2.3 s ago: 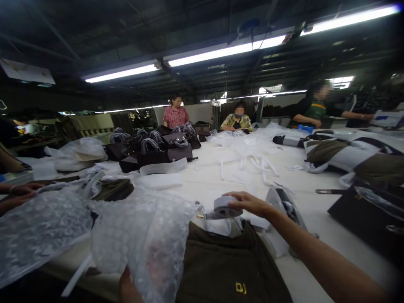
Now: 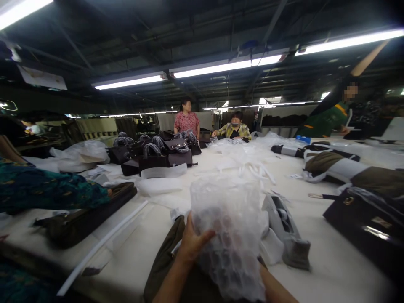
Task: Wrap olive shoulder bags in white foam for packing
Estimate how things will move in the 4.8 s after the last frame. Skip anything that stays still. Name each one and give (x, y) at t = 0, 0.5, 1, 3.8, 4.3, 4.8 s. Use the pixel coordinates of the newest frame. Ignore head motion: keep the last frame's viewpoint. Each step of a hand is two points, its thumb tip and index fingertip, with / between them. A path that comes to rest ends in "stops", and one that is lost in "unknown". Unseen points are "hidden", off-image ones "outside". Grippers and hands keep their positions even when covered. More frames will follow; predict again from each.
clear bubble cushion sheet: (227, 231) (182, 204) (188, 199) (220, 221) (236, 233) (226, 231)
olive shoulder bag: (189, 274) (189, 274) (189, 274) hidden (220, 232) (222, 260)
rolled strap in white wrapping: hidden (180, 215) (193, 215) hidden hidden hidden
left hand: (211, 230)/(200, 210) (183, 216)/(178, 211) (190, 215)/(184, 208) unknown

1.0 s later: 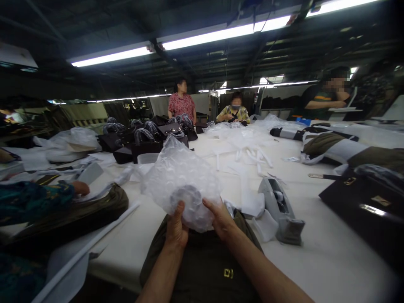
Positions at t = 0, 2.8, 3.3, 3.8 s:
clear bubble cushion sheet: (182, 185) (216, 205) (232, 216) (222, 214)
olive shoulder bag: (202, 265) hidden (216, 211) (219, 236)
right hand: (205, 202)/(207, 188) (208, 200)/(205, 197) (207, 214)/(207, 206) (218, 173)/(216, 173)

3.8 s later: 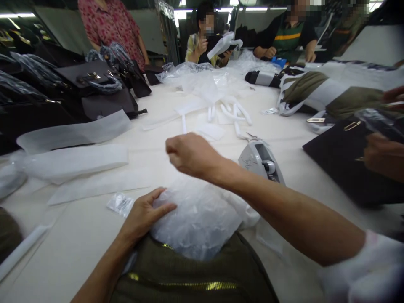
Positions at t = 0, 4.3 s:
clear bubble cushion sheet: (196, 217) (160, 211)
olive shoulder bag: (193, 274) (142, 293)
left hand: (175, 203)/(172, 191) (156, 207)/(172, 203)
right hand: (178, 158)/(175, 157) (186, 228)/(193, 209)

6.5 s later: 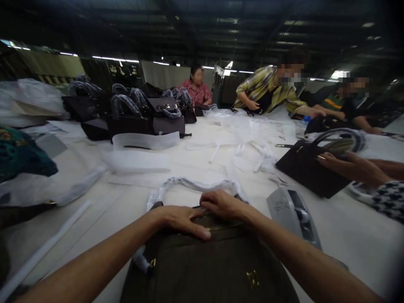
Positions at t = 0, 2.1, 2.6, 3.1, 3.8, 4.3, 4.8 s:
olive shoulder bag: (205, 261) (218, 220) (227, 216) (237, 227) (227, 246) (221, 263) (219, 253)
right hand: (205, 206)/(203, 209) (210, 225)/(213, 224) (217, 217)/(207, 212) (219, 218)/(212, 215) (221, 215)/(219, 212) (220, 212)/(218, 209) (247, 196)/(241, 189)

